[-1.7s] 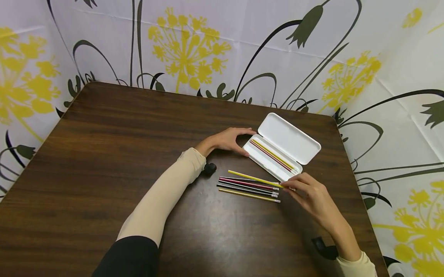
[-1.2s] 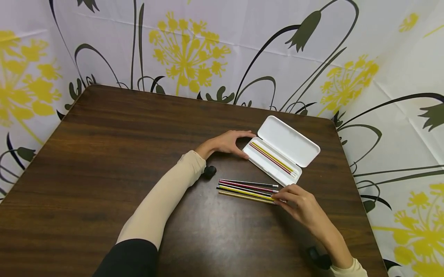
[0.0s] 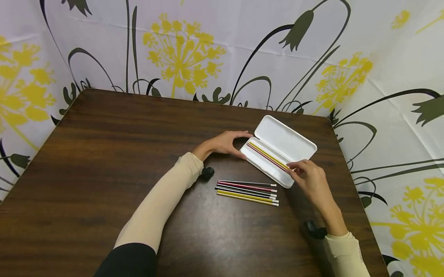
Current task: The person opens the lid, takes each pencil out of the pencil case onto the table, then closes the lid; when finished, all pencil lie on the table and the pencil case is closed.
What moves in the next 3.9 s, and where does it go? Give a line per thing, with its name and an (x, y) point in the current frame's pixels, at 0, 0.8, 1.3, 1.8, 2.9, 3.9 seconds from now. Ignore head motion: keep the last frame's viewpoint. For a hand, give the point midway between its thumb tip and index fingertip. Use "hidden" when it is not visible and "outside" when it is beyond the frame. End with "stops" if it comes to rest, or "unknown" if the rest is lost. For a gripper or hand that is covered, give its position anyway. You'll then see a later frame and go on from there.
yellow pencil: (269, 156) (269, 156) (269, 157) (269, 156) (269, 161) (246, 194)
right hand: (277, 170) (278, 168) (276, 170) (276, 169) (283, 173) (262, 195)

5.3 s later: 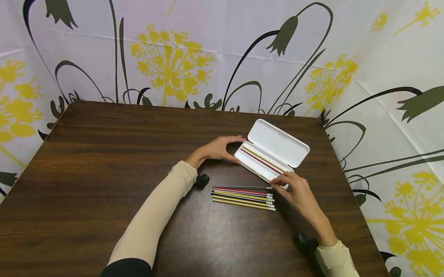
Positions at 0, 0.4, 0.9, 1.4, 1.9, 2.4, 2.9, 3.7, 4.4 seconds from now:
yellow pencil: (264, 159) (264, 159) (264, 159) (264, 159) (264, 159) (249, 175) (242, 190) stops
right hand: (263, 184) (273, 172) (273, 173) (272, 173) (273, 171) (265, 184) (260, 193) stops

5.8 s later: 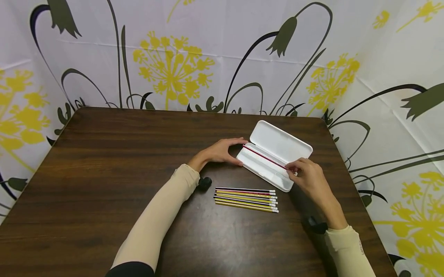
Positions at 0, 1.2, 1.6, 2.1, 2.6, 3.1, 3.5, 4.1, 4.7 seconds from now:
red pencil: (266, 158) (248, 182) (245, 190) stops
right hand: (277, 170) (268, 188) (261, 193) (259, 191) (259, 189) (272, 171) (276, 173) stops

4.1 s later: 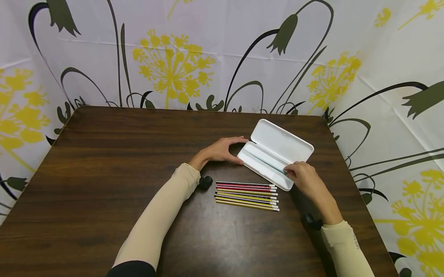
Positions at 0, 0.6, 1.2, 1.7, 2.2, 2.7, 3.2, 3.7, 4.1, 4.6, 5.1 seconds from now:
light blue pencil: (267, 163) (268, 162) (271, 152) (270, 151) (261, 163) (250, 189) (248, 209) (248, 208) (248, 212) (248, 210) (250, 208)
right hand: (276, 173) (276, 172) (284, 163) (286, 163) (281, 175) (271, 197) (266, 210) (264, 207) (264, 209) (264, 209) (276, 189)

